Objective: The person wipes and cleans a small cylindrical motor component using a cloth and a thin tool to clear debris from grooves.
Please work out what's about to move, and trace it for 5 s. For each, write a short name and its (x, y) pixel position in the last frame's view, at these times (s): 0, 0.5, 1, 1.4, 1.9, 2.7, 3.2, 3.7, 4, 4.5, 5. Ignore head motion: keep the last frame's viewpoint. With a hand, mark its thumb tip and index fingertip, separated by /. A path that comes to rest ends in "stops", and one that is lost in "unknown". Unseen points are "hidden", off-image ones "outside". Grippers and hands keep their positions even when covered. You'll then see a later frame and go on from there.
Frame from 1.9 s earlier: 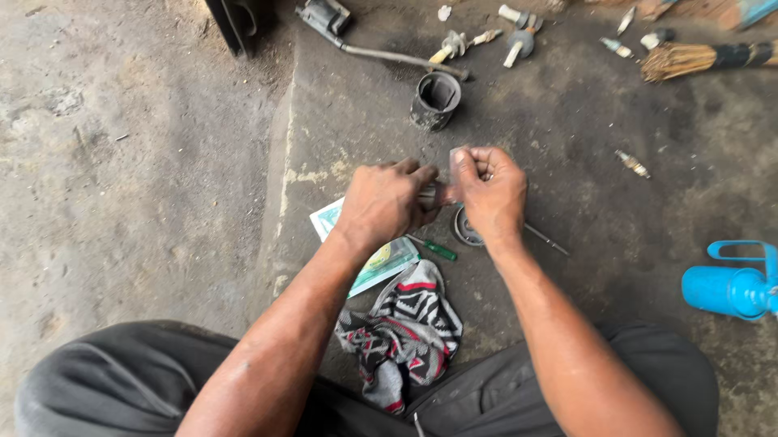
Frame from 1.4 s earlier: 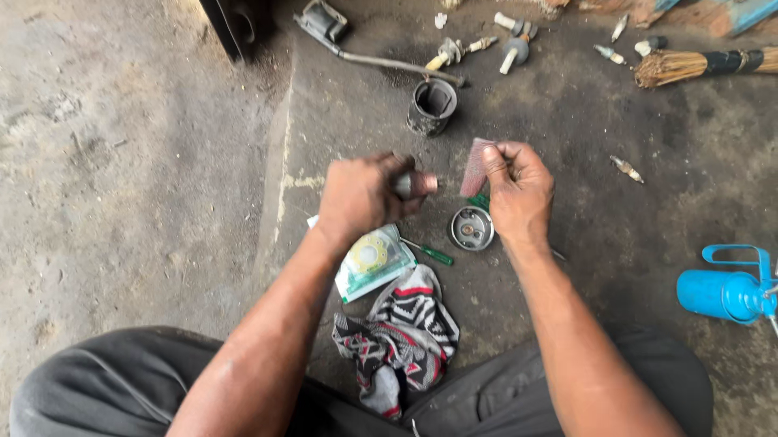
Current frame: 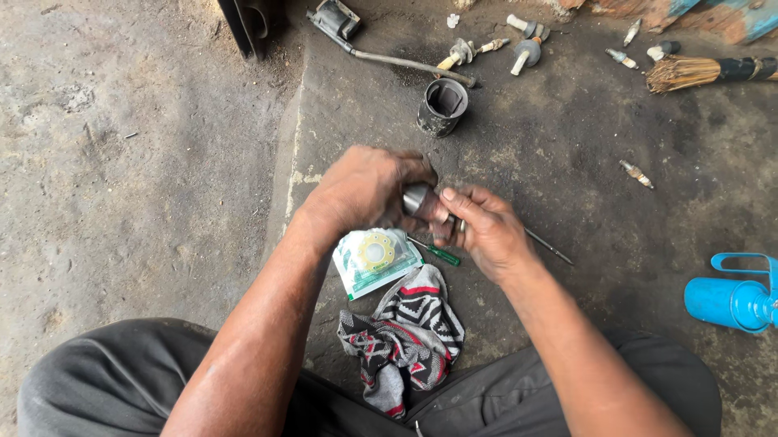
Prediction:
small piece of reddish sandpaper: (442, 227) (439, 218) (442, 212) (441, 216) (443, 210) (449, 223) (444, 209) (434, 210) (440, 208) (448, 210) (434, 221)
left hand: (415, 227)/(429, 181) (409, 217)/(425, 180) (419, 202)/(428, 164) (420, 208)/(426, 172) (426, 196)/(434, 165) (432, 203)/(443, 169) (411, 198)/(418, 175) (406, 193)/(421, 172) (413, 195)/(422, 170) (417, 200)/(422, 177) (420, 193)/(423, 175)
right hand: (449, 191)/(446, 198) (437, 200)/(443, 198) (450, 175)/(445, 180) (450, 182)/(445, 190) (462, 181)/(454, 179) (456, 188)/(455, 202) (435, 208)/(450, 192) (429, 198)/(440, 193) (425, 211)/(441, 196) (442, 199)/(451, 189) (447, 185)/(434, 194)

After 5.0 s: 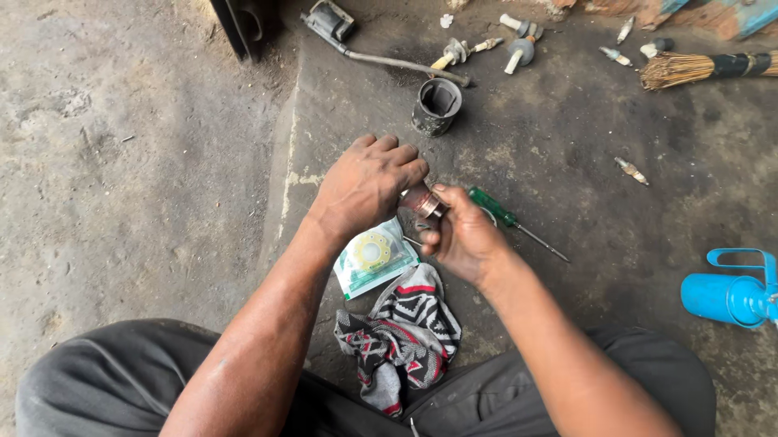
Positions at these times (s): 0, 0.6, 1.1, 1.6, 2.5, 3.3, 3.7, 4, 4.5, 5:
motor armature with copper commutator: (419, 199) (405, 189) (411, 196) (411, 195) (414, 193) (414, 194) (407, 192) (400, 189) (404, 197) (409, 213)
small piece of reddish sandpaper: (427, 222) (430, 206) (438, 209) (429, 219) (421, 216) (428, 217) (421, 217) (423, 203) (430, 206) (426, 231)
left hand: (412, 195)/(414, 176) (412, 187)/(409, 168) (416, 196)/(417, 172) (412, 189)/(414, 173) (411, 188)/(410, 169) (413, 188)/(412, 170) (408, 186)/(408, 167) (402, 184)/(401, 169) (395, 191)/(401, 181) (395, 207)/(409, 193)
right hand: (439, 186)/(426, 195) (418, 209)/(434, 193) (430, 194)/(442, 192) (425, 198)/(430, 199) (432, 179)/(420, 191) (428, 185)/(425, 195) (420, 191)/(420, 194) (413, 205)/(426, 190) (421, 210)/(432, 199) (416, 214)/(419, 214)

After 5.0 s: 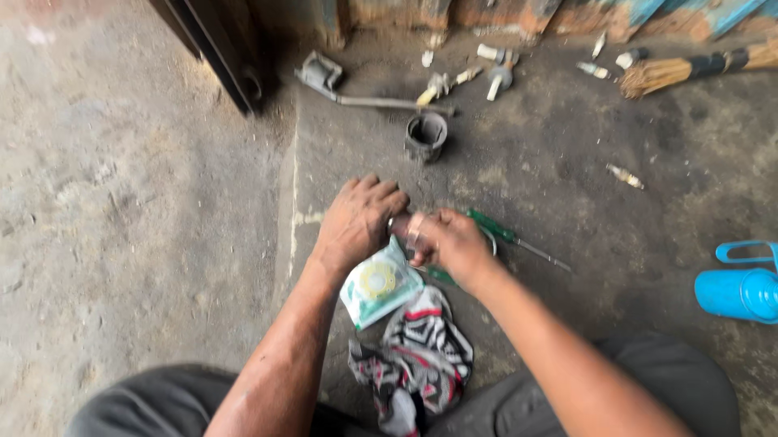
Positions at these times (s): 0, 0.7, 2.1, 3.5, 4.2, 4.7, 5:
motor armature with copper commutator: (402, 226) (398, 208) (404, 216) (403, 208) (381, 187) (415, 228) (406, 216)
small piece of reddish sandpaper: (421, 242) (420, 220) (418, 234) (427, 232) hidden hidden hidden
grey, black and red patterned cloth: (413, 358) (413, 358) (413, 358) (413, 358) (427, 299) (425, 273) (434, 273)
left hand: (389, 221)/(400, 207) (390, 214)/(402, 189) (394, 209)/(402, 192) (394, 204)/(399, 185) (378, 190)/(383, 166) (416, 252)/(418, 222) (427, 207)/(423, 180)
right hand: (410, 227)/(413, 226) (409, 224)/(422, 210) (410, 211)/(414, 220) (426, 210)/(419, 221) (448, 233)/(439, 233) (434, 216)/(447, 209) (453, 207)/(426, 214)

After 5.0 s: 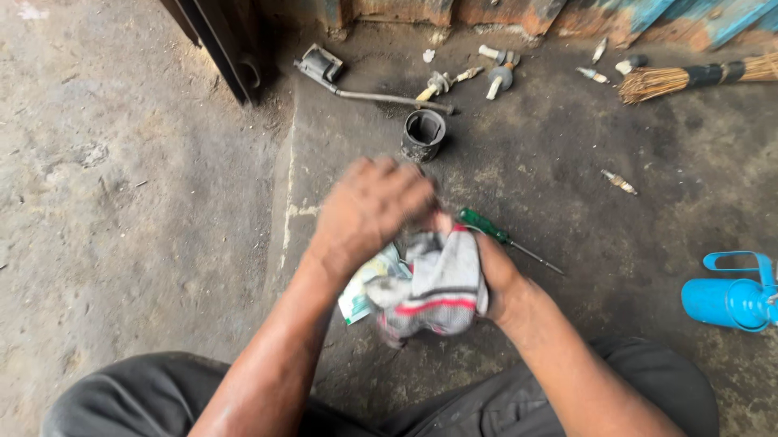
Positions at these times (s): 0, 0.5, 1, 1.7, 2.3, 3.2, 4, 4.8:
motor armature with copper commutator: (404, 228) (390, 208) (375, 187) (406, 221) (406, 222) (412, 225) (405, 226) (407, 230)
small piece of reddish sandpaper: hidden hidden hidden (476, 207) (424, 220) (422, 247) hidden (435, 245)
grey, black and red patterned cloth: (432, 285) (420, 280) (359, 360) stops
left hand: (425, 220)/(422, 192) (401, 227)/(417, 203) (372, 184)/(366, 164) (399, 224)/(406, 198) (409, 222)/(406, 202) (410, 221)/(407, 203) stops
right hand: (450, 220)/(424, 226) (446, 217)/(437, 211) (444, 338)/(463, 315) (467, 217)/(468, 212) (430, 225)/(429, 223) (433, 216)/(427, 215) (417, 232)/(428, 219) (415, 241)/(430, 231)

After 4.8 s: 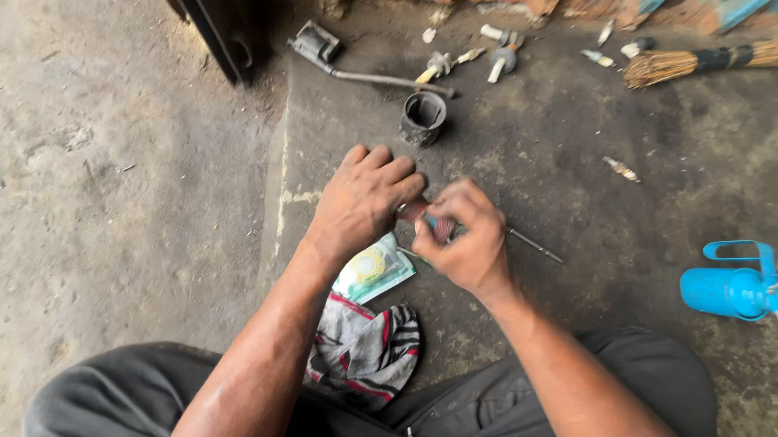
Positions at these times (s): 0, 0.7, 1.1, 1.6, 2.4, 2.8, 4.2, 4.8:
motor armature with copper commutator: (412, 211) (411, 203) (410, 205) (412, 200) (408, 195) (418, 202) (412, 205) (414, 209)
small piece of reddish sandpaper: (441, 227) (436, 224) (433, 226) (439, 221) (439, 220) (435, 229) (426, 232) (423, 238)
left hand: (419, 204)/(417, 188) (413, 207)/(414, 184) (411, 210)/(414, 185) (405, 202)/(411, 181) (400, 203)/(416, 173) (408, 197)/(425, 166) (411, 210)/(422, 175) (409, 196)/(421, 166)
right hand: (420, 223)/(437, 212) (423, 226)/(433, 216) (417, 227)/(427, 215) (423, 223)/(433, 211) (422, 219)/(432, 209) (444, 193)/(446, 198) (434, 192)/(425, 198) (436, 198)/(428, 198)

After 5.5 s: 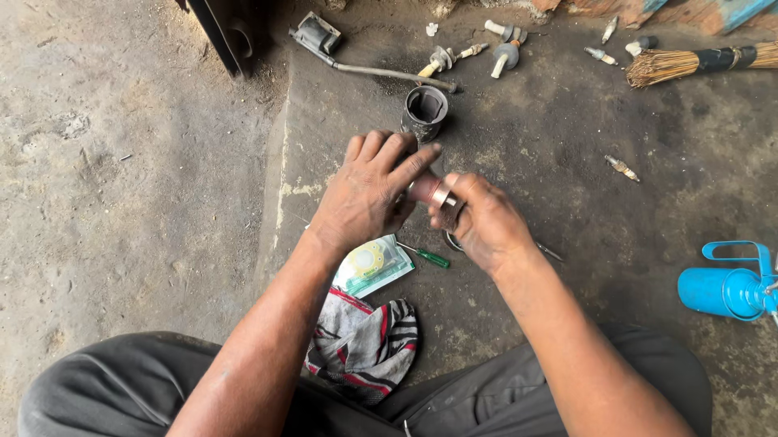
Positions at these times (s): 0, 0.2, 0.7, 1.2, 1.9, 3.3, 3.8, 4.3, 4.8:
motor armature with copper commutator: (425, 188) (406, 202) (410, 210) (403, 203) (393, 178) hidden (431, 229) (369, 152) (414, 186)
small piece of reddish sandpaper: (447, 216) (434, 216) (432, 229) (447, 213) hidden hidden hidden (465, 258) (463, 257)
grey, black and red patterned cloth: (362, 344) (362, 344) (362, 344) (362, 344) (422, 309) (437, 275) (432, 282) (367, 371) (392, 354)
left hand: (407, 206)/(430, 156) (408, 204)/(414, 180) (408, 214)/(410, 192) (398, 206)/(400, 189) (372, 189)/(386, 153) (429, 210)/(455, 175) (428, 251)/(452, 184) (384, 150)/(365, 99) (413, 192)/(410, 140)
right hand: (449, 180)/(442, 185) (421, 220)/(433, 210) (419, 226)/(430, 218) (424, 210)/(434, 207) (431, 250)/(436, 263) (460, 185)/(444, 192) (461, 186)/(463, 202) (335, 350)/(337, 348) (461, 273)/(475, 235)

